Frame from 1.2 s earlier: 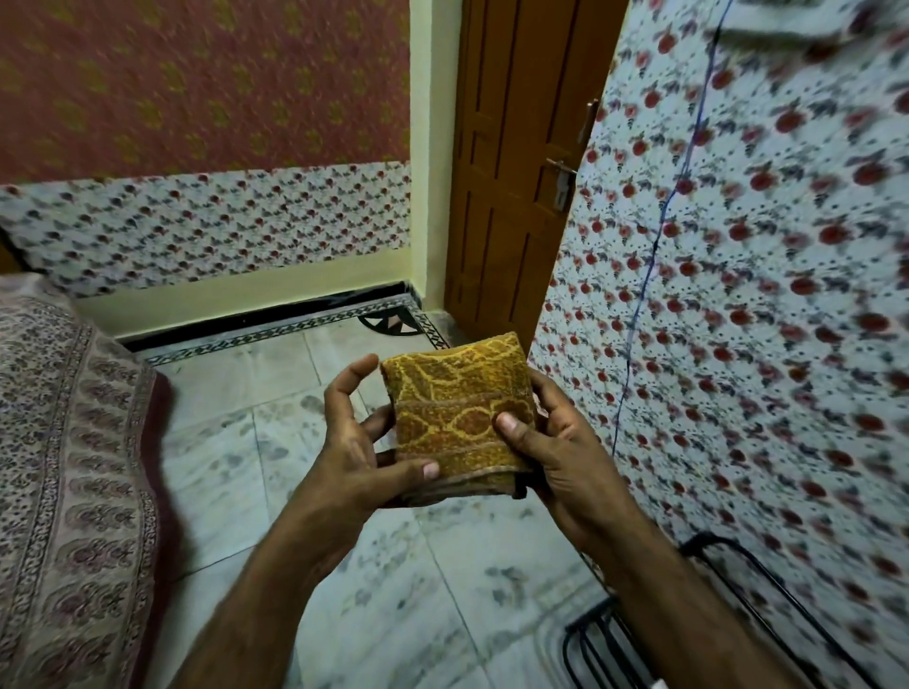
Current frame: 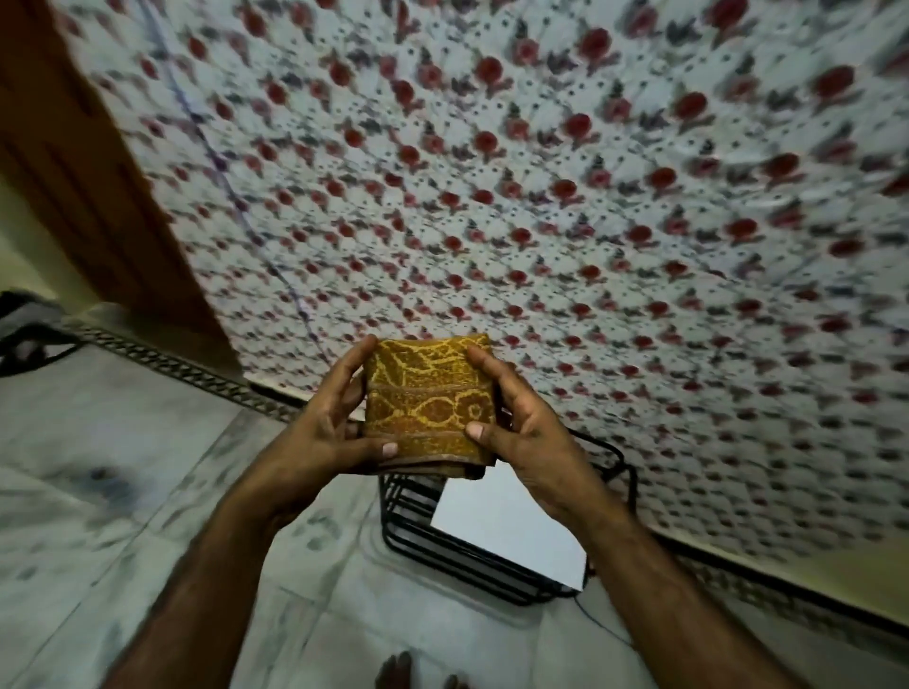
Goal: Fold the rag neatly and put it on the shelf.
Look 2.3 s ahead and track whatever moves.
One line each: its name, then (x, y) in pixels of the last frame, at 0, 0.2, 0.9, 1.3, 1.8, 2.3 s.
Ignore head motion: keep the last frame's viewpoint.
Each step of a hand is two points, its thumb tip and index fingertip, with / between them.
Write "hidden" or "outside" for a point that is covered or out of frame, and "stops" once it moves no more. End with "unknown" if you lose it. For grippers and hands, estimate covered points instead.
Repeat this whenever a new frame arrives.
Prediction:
folded yellow patterned rag: (429, 403) (490, 405) (561, 496) (559, 515) (552, 516) (550, 515)
left hand: (398, 448)/(376, 338) (448, 413)/(448, 342) (541, 508)/(553, 454) (546, 530)/(551, 478) (547, 542)/(542, 490) (535, 533)/(533, 510)
right hand: (470, 423)/(469, 350) (525, 426)/(531, 362) (583, 527)/(592, 487) (567, 543)/(585, 510) (556, 538)/(576, 511) (554, 538)/(577, 512)

